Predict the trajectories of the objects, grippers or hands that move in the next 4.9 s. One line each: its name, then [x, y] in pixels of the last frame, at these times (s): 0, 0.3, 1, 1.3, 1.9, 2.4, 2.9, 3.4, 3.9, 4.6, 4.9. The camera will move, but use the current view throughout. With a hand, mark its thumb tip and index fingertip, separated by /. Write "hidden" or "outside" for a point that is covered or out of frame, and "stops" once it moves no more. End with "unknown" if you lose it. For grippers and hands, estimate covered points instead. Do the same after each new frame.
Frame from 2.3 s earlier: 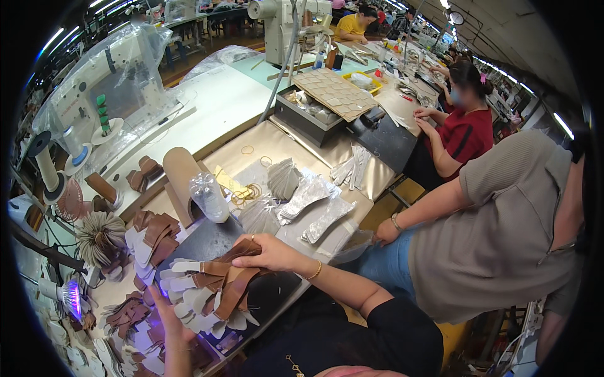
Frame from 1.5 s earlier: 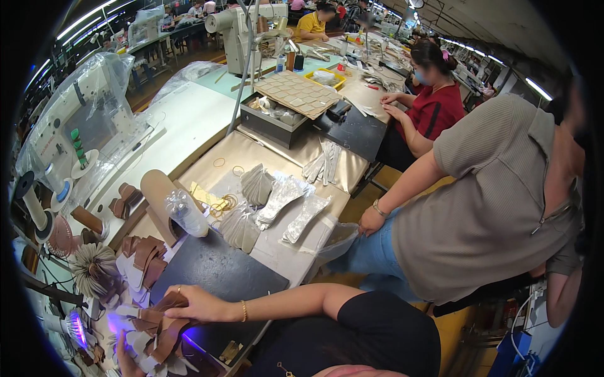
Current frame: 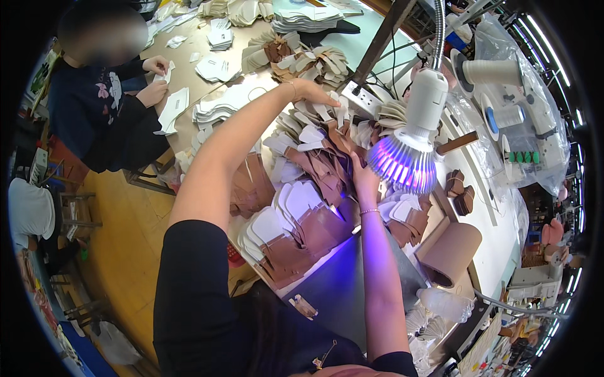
large bundle of tan and white leather strips: [316, 66] [316, 66] [316, 66] [319, 70] [301, 81] [302, 75] [311, 54] [233, 43] [239, 273] [291, 371] [284, 343]
yellow rubber band: hidden hidden hidden hidden hidden hidden hidden hidden [256, 197] [294, 299] [313, 296]
left hand: [343, 107]/[329, 101] [335, 82]/[318, 95] [297, 59]/[292, 50] [311, 66]/[302, 52] [312, 58]/[294, 65] [287, 88]/[269, 86] [316, 60]/[306, 55] [237, 38]/[213, 26] [239, 124]/[240, 142] [318, 330]/[322, 274] [313, 300]/[321, 263]
right hand: [352, 156]/[367, 153] [358, 161]/[366, 144] [325, 143]/[349, 123] [339, 144]/[349, 127] [330, 147]/[336, 134] [322, 123]/[324, 114] [328, 129]/[328, 122] [251, 195]/[254, 171] [266, 229]/[279, 204] [321, 306]/[333, 277] [331, 295]/[361, 300]

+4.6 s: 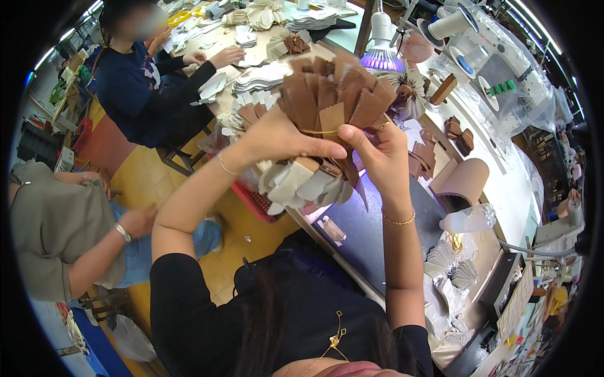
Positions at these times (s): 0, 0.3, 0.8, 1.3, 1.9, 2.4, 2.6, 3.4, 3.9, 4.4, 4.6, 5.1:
large bundle of tan and white leather strips: [321, 134] [314, 144] [317, 166] [315, 183] [315, 241] [317, 229] [315, 229] [318, 242] [325, 248] [333, 244] [333, 244] [346, 234]
yellow rubber band: [321, 132] [334, 133] [329, 157] [348, 188] hidden hidden hidden hidden hidden hidden hidden hidden
left hand: [342, 149]/[338, 118] [335, 144]/[339, 125] [337, 168]/[342, 144] [337, 186]/[341, 161] [323, 258]/[343, 239] [329, 247]/[342, 228] [333, 243]/[327, 231] [335, 253]/[331, 241] [339, 262]/[356, 248] [343, 260]/[346, 249] [344, 259]/[347, 248] [348, 228]/[356, 225]
right hand: [341, 129]/[346, 115] [349, 140]/[368, 123] [343, 159]/[350, 152] [359, 194]/[366, 191] [422, 145]/[424, 150] [388, 179]/[347, 184] [362, 212]/[348, 188] [329, 230]/[349, 212] [338, 237]/[356, 219] [342, 234]/[363, 216] [344, 233]/[364, 216] [357, 216]/[377, 201]

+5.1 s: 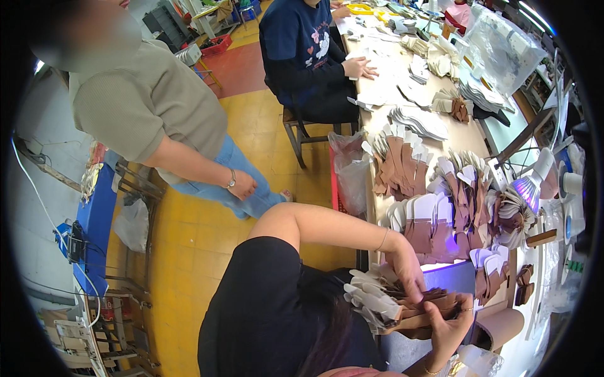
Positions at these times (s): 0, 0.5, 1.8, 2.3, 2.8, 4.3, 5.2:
large bundle of tan and white leather strips: [401, 306] [406, 320] [398, 149] [392, 179] [391, 179] [383, 175] [383, 175]
left hand: [410, 306]/[411, 304] [413, 268]/[415, 296] [403, 91]/[408, 109] [423, 126]/[412, 137] [403, 125]/[396, 116] [398, 168]/[399, 164] [360, 201]/[387, 200]
right hand: [426, 303]/[448, 301] [447, 307]/[459, 307] [419, 161]/[420, 165] [417, 183]/[423, 190] [420, 179]/[429, 181] [402, 150]/[408, 147] [403, 146]/[414, 142]

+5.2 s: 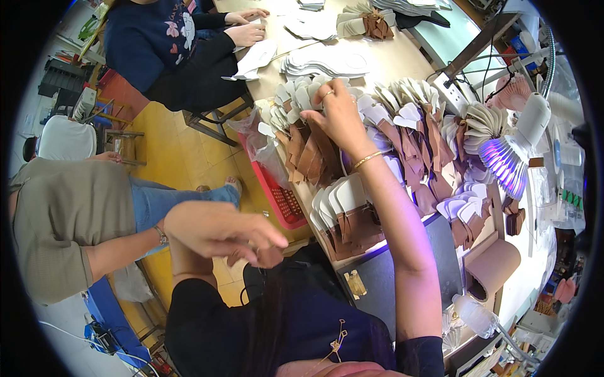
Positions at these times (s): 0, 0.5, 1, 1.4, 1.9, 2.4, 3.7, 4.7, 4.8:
fanned bundle of short brown and cream leather pieces: [368, 24] [368, 24] [368, 24] [368, 24] [368, 24] [367, 22] [427, 296] [408, 302] [408, 302]
left hand: [253, 257]/[285, 240] [314, 127]/[328, 119] [331, 96]/[340, 76] [352, 133]/[363, 102] [361, 53]/[373, 30] [352, 29]/[348, 22] [393, 313]/[405, 301] [347, 64]/[346, 57] [347, 66]/[346, 60]
right hand: [307, 112]/[321, 100] [330, 158]/[328, 157] [345, 146]/[356, 120] [404, 185]/[400, 156] [417, 244]/[426, 241] [410, 247]/[413, 252] [430, 300]/[431, 290] [436, 307]/[457, 300] [435, 303]/[455, 296]

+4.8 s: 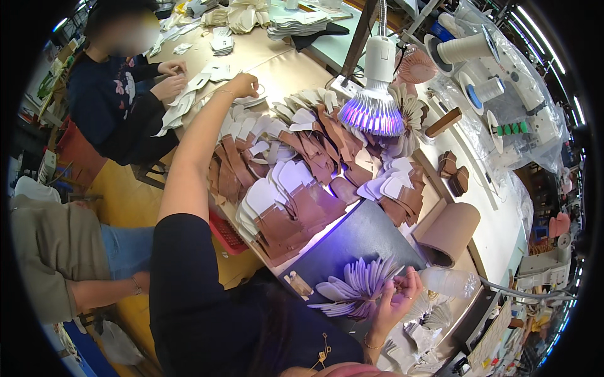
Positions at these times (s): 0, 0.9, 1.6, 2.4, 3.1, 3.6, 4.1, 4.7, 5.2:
fanned bundle of short brown and cream leather pieces: [361, 290] [361, 290] [361, 290] [368, 284] [351, 279] [362, 280] [363, 284] [369, 280] [346, 291]
yellow rubber band: hidden [367, 298] [367, 298] [371, 291] [362, 294] [354, 286] [354, 291] [369, 295] [343, 308]
left hand: [255, 97]/[254, 92] [213, 84]/[215, 82] [345, 312]/[352, 303] [344, 298]/[343, 294] [339, 277]/[351, 271] [348, 286]/[345, 281] [347, 291]/[341, 285] [356, 285]/[361, 286] [336, 301]/[336, 299]
right hand: [389, 282]/[410, 268] [463, 324]/[465, 321] [356, 317]/[378, 304] [354, 311]/[379, 298] [334, 332]/[353, 326] [368, 316]/[380, 318] [366, 310]/[387, 303] [370, 302]/[374, 298] [351, 313]/[355, 309]

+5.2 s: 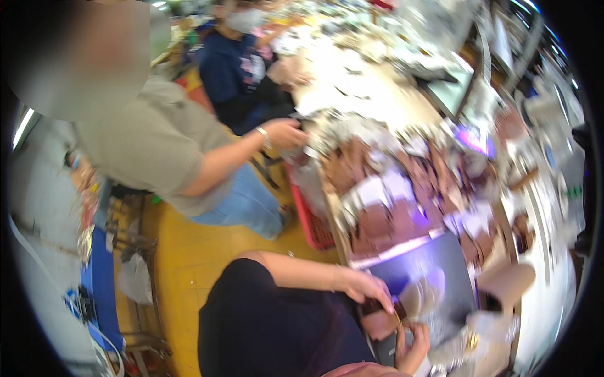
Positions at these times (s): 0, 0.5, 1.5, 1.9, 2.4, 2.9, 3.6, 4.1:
fanned bundle of short brown and cream leather pieces: [404, 306] [402, 303] [404, 302] [408, 305] [425, 278] [438, 239] [426, 291] [436, 286]
yellow rubber band: [397, 319] [397, 320] [403, 316] [407, 320] [412, 308] [450, 335] [485, 357] hidden
left hand: [392, 311]/[391, 313] [395, 311]/[391, 317] [397, 309]/[401, 318] [404, 310]/[405, 321] [425, 287]/[431, 286] [439, 252]/[447, 252] [417, 292]/[419, 293] [427, 297]/[425, 283]
right hand: [401, 328]/[407, 324] [399, 328]/[408, 323] [408, 325]/[414, 322] [407, 328]/[416, 327] [406, 325]/[410, 323] [389, 331]/[392, 333] [475, 359]/[479, 360] [431, 324]/[456, 326]

